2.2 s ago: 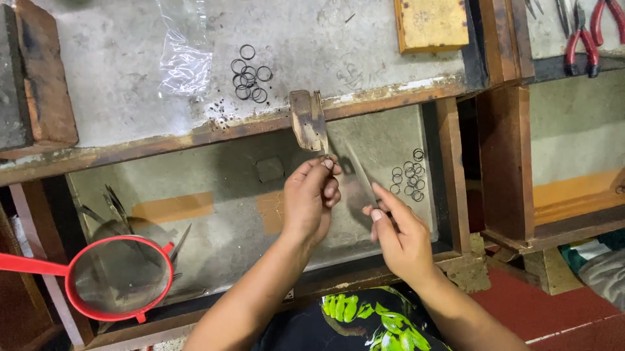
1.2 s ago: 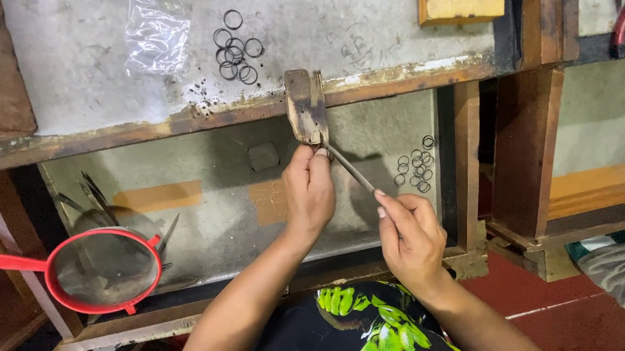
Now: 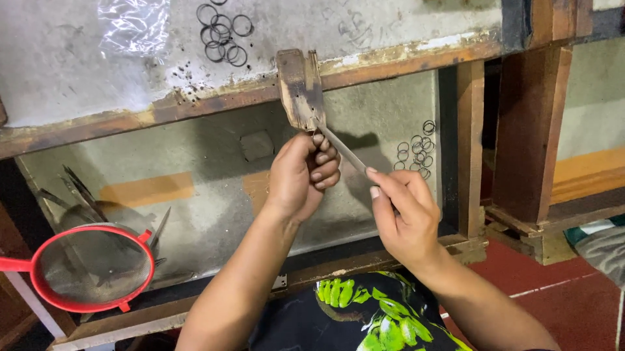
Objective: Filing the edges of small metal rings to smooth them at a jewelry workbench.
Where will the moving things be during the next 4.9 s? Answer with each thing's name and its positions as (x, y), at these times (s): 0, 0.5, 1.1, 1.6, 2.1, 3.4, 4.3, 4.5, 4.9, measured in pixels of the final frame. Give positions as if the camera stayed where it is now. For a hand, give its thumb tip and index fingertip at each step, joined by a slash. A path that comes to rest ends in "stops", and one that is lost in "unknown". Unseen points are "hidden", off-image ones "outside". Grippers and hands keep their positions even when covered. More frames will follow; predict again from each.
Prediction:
metal hand file: (347, 154) (324, 116) (327, 123) (316, 107) (335, 75) (384, 153) (401, 154) (408, 158) (418, 167)
small dark metal ring: (316, 134) (315, 133) (317, 135) (316, 135) (329, 152) (355, 197) (372, 230) stops
left hand: (322, 142)/(319, 147) (322, 142)/(321, 148) (323, 139)/(323, 148) (324, 138)/(323, 150) (328, 154)/(334, 158) (344, 201)/(341, 202) (376, 247)/(358, 236) (368, 243)/(357, 234) (361, 226)/(365, 216)
right hand: (379, 189)/(368, 174) (359, 157)/(347, 140) (360, 165)/(349, 146) (353, 152)/(343, 133) (354, 131)/(350, 115) (366, 196)/(360, 190) (381, 213)/(368, 214) (384, 219)/(370, 219) (378, 226)/(375, 227)

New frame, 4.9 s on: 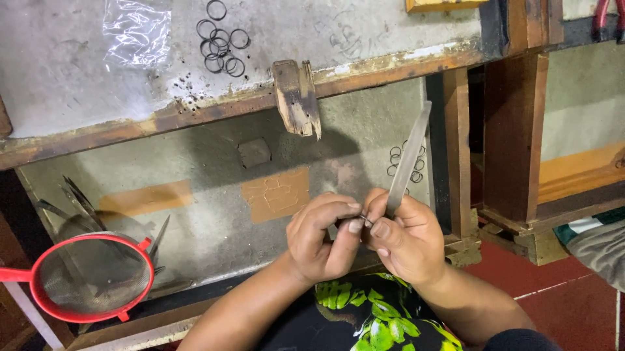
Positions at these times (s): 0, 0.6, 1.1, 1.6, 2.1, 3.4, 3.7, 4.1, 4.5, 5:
metal hand file: (407, 163) (402, 180) (397, 180) (383, 147) (330, 124) (312, 122) (346, 149) (327, 139) (315, 126) (404, 185)
small dark metal ring: (365, 219) (359, 219) (362, 206) (352, 175) (322, 147) (317, 139) (318, 139) (317, 139) (316, 139) (382, 207)
left hand: (355, 218)/(359, 208) (352, 227)/(363, 205) (361, 210)/(356, 192) (341, 176)/(350, 170) (319, 152)/(324, 147) (318, 142)/(320, 145) (316, 142)/(321, 148) (317, 142)/(323, 147) (314, 143)/(319, 145) (375, 206)/(374, 200)
right hand: (372, 220)/(369, 222) (365, 226)/(367, 223) (368, 207)/(367, 203) (354, 179)/(355, 173) (352, 157)/(341, 145) (345, 165)/(334, 141) (369, 182)/(359, 160) (359, 177)/(347, 157) (349, 169)/(337, 147) (387, 214)/(388, 199)

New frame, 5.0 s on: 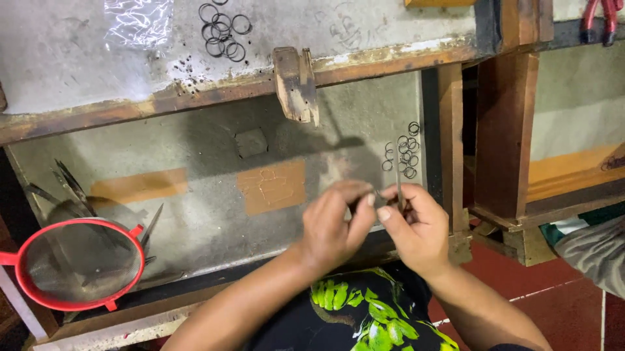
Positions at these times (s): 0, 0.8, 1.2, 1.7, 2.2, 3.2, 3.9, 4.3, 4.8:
metal hand file: (398, 177) (371, 203) (353, 195) (355, 187) (355, 194) (442, 167) (444, 157) (444, 158) (332, 178)
small dark metal ring: (377, 198) (362, 244) (354, 229) (352, 225) (352, 238) hidden hidden hidden hidden
small dark metal ring: hidden hidden hidden hidden hidden hidden hidden (209, 58) (333, 201)
left hand: (370, 196)/(370, 190) (365, 262)/(357, 248) (353, 234)/(350, 234) (349, 233)/(345, 230) (353, 245)/(349, 238) (323, 215)/(319, 212) (232, 53)/(226, 31) (218, 60)/(214, 60) (323, 203)/(323, 195)
right hand: (382, 206)/(382, 192) (370, 231)/(362, 225) (358, 219)/(349, 213) (356, 216)/(348, 212) (357, 225)/(345, 220) (436, 199)/(432, 185) (437, 199)/(433, 184) (437, 199)/(434, 182) (337, 206)/(336, 202)

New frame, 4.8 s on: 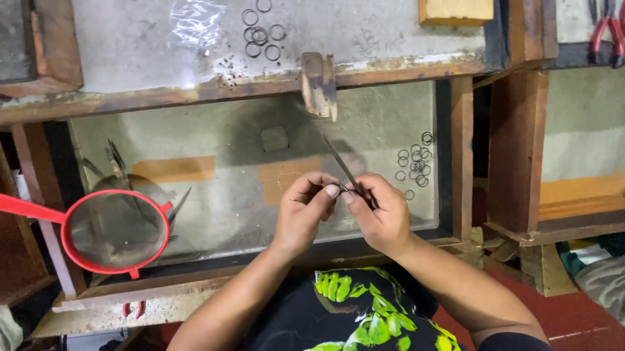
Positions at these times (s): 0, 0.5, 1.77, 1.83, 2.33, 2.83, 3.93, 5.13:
metal hand file: (343, 166) (315, 161) (261, 138) (234, 152) (225, 33) hidden outside outside
small dark metal ring: (342, 188) (335, 178) (367, 217) (367, 217) (366, 218) (364, 214) (363, 215) (351, 193)
left hand: (332, 190)/(333, 183) (333, 178)/(335, 175) (366, 213)/(368, 213) (366, 213)/(368, 213) (365, 216)/(363, 215) (364, 214)/(361, 212) (362, 214)/(360, 213) (347, 193)/(350, 189)
right hand: (345, 192)/(345, 189) (340, 173)/(340, 166) (297, 134)/(299, 127) (284, 136)/(287, 129) (275, 22)/(286, 27) unknown

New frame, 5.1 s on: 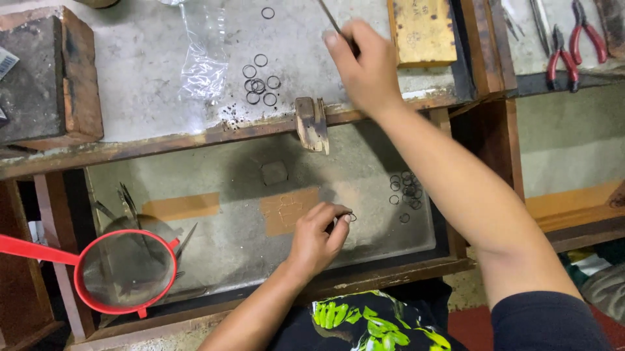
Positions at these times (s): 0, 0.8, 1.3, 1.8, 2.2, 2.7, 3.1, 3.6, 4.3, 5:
metal hand file: (329, 16) (327, 187) (333, 198) (328, 205) (328, 209) (323, 208) (325, 206) (324, 206) (324, 175) (335, 168)
small dark metal ring: (351, 217) (334, 204) (337, 204) (339, 208) (340, 212) (341, 212) (341, 213) (342, 211) (340, 193) (337, 188)
left hand: (346, 217)/(349, 214) (328, 201)/(327, 196) (331, 201)/(332, 203) (334, 209)/(337, 208) (335, 211)/(337, 210) (334, 211)/(336, 209) (333, 214)/(336, 210) (336, 214)/(338, 212) (336, 196)/(336, 194) (334, 191)/(333, 189)
right hand: (329, 39)/(342, 59) (338, 210)/(338, 205) (342, 203)/(341, 200) (349, 205)/(343, 202) (348, 210)/(341, 206) (346, 208)/(341, 205) (346, 210)/(341, 207) (348, 208)/(343, 204) (346, 192)/(343, 190) (340, 186)/(341, 183)

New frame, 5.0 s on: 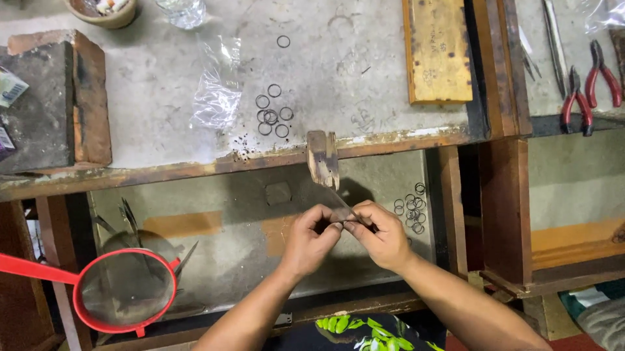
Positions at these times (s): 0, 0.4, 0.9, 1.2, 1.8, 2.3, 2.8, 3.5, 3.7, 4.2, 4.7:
metal hand file: (342, 203) (351, 223) (359, 239) (357, 237) (353, 188) (364, 191) (355, 204) (358, 208) (356, 206) (359, 201) (336, 173)
small dark metal ring: (343, 223) (345, 230) (348, 232) (349, 232) (336, 203) (332, 191) stops
left hand: (340, 225)/(338, 222) (340, 232)/(339, 230) (341, 232)/(344, 228) (342, 233)/(346, 226) (335, 202)/(341, 201) (336, 191)/(343, 196) (336, 193)/(340, 203) stops
right hand: (346, 222)/(347, 218) (348, 228)/(349, 226) (352, 238)/(356, 232) (353, 238)/(357, 233) (367, 216)/(360, 205) (383, 230)/(382, 210) (381, 240)/(374, 223) (384, 242)/(378, 226) (382, 241)/(376, 226) (379, 234)/(373, 218) (363, 211)/(354, 192)

